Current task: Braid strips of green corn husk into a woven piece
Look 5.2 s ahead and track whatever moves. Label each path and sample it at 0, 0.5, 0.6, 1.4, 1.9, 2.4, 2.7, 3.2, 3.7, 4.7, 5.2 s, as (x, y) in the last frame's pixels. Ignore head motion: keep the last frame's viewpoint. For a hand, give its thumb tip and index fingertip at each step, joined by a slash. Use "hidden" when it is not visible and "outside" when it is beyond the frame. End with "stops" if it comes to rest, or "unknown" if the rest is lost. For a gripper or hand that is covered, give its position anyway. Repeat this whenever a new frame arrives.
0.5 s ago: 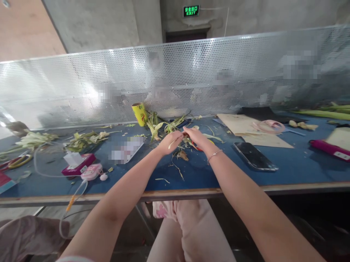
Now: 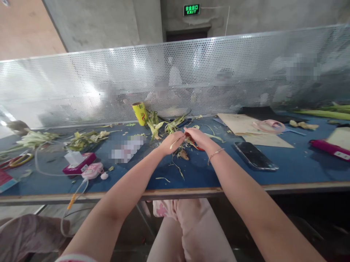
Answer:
pale green corn husk strips: (183, 140) (184, 140) (184, 140) (184, 139) (183, 135) (186, 137) (184, 138) (183, 137) (178, 136) (180, 132) (181, 132)
left hand: (186, 137)/(184, 143) (188, 137)/(184, 144) (188, 137)/(183, 144) (188, 139)/(182, 145) (181, 129)/(183, 135) (185, 134)/(185, 141) (186, 133)/(181, 136) (182, 131)/(179, 134) (179, 127)/(179, 135) (179, 131)/(175, 130) (181, 130)/(180, 130)

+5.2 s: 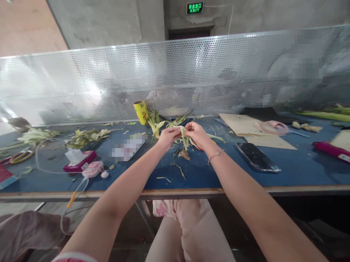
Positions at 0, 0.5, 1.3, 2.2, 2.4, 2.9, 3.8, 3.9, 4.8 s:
pale green corn husk strips: (182, 131) (183, 133) (182, 132) (179, 127) (177, 125) (175, 128) (183, 130) stops
left hand: (183, 129)/(182, 128) (178, 126)/(177, 129) (178, 124)/(178, 127) (178, 123)/(176, 129) (177, 122)/(175, 127) (169, 120)/(167, 126) (179, 126)/(181, 133) (180, 127)/(184, 133) (180, 125)/(179, 124)
right hand: (182, 132)/(186, 128) (187, 120)/(188, 127) (183, 123)/(179, 136) (183, 128)/(180, 117) (181, 131)/(178, 117) (181, 133)/(174, 119) (185, 124)/(182, 115) (185, 124)/(182, 115) (187, 121)/(186, 119)

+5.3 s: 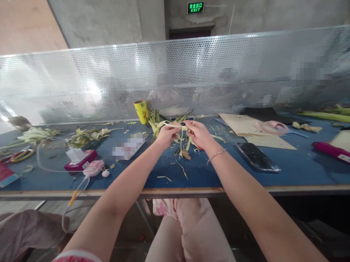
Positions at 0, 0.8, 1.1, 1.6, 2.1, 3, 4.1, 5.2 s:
right hand: (184, 123)/(185, 124) (183, 129)/(185, 125) (182, 127)/(186, 127) (185, 126)/(186, 125) (185, 127)/(185, 125) (184, 132)/(185, 128) (188, 132)/(187, 127) (185, 129)/(186, 126)

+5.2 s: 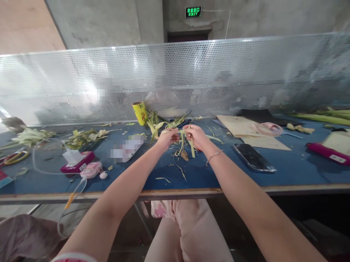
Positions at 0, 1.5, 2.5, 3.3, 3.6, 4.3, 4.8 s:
pale green corn husk strips: (182, 133) (176, 129) (176, 129) (175, 130) stops
right hand: (184, 130)/(184, 127) (180, 132)/(176, 121) (182, 130)/(181, 117) (179, 130)/(176, 125) (178, 132)/(172, 125) (177, 132)/(174, 123) (177, 132)/(174, 122)

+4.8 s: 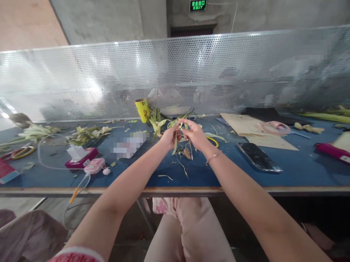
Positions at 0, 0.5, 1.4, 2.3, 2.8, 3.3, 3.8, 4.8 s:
left hand: (179, 124)/(179, 129) (179, 127)/(181, 128) (179, 126)/(177, 129) (174, 122)/(173, 127) (174, 121)/(173, 125) (171, 122)/(170, 126) (174, 120)/(172, 125) (170, 118)/(170, 121)

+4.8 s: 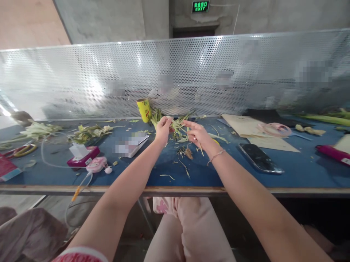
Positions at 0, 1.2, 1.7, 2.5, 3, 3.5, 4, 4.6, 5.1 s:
pale green corn husk strips: (178, 127) (186, 133) (186, 134) (184, 133) (181, 128) stops
left hand: (172, 118)/(172, 121) (186, 131)/(183, 134) (187, 134)/(183, 136) (178, 127)/(176, 127) (174, 125)/(171, 126) (176, 125)/(173, 125) (177, 126)/(175, 126) (178, 126)/(175, 125) (183, 127)/(176, 128)
right hand: (187, 134)/(182, 122) (192, 136)/(183, 127) (194, 136)/(184, 127) (192, 131)/(187, 126) (187, 134)/(181, 129) (186, 133)/(182, 131) (183, 131)/(182, 127) (183, 128)/(185, 128) (188, 122)/(190, 123)

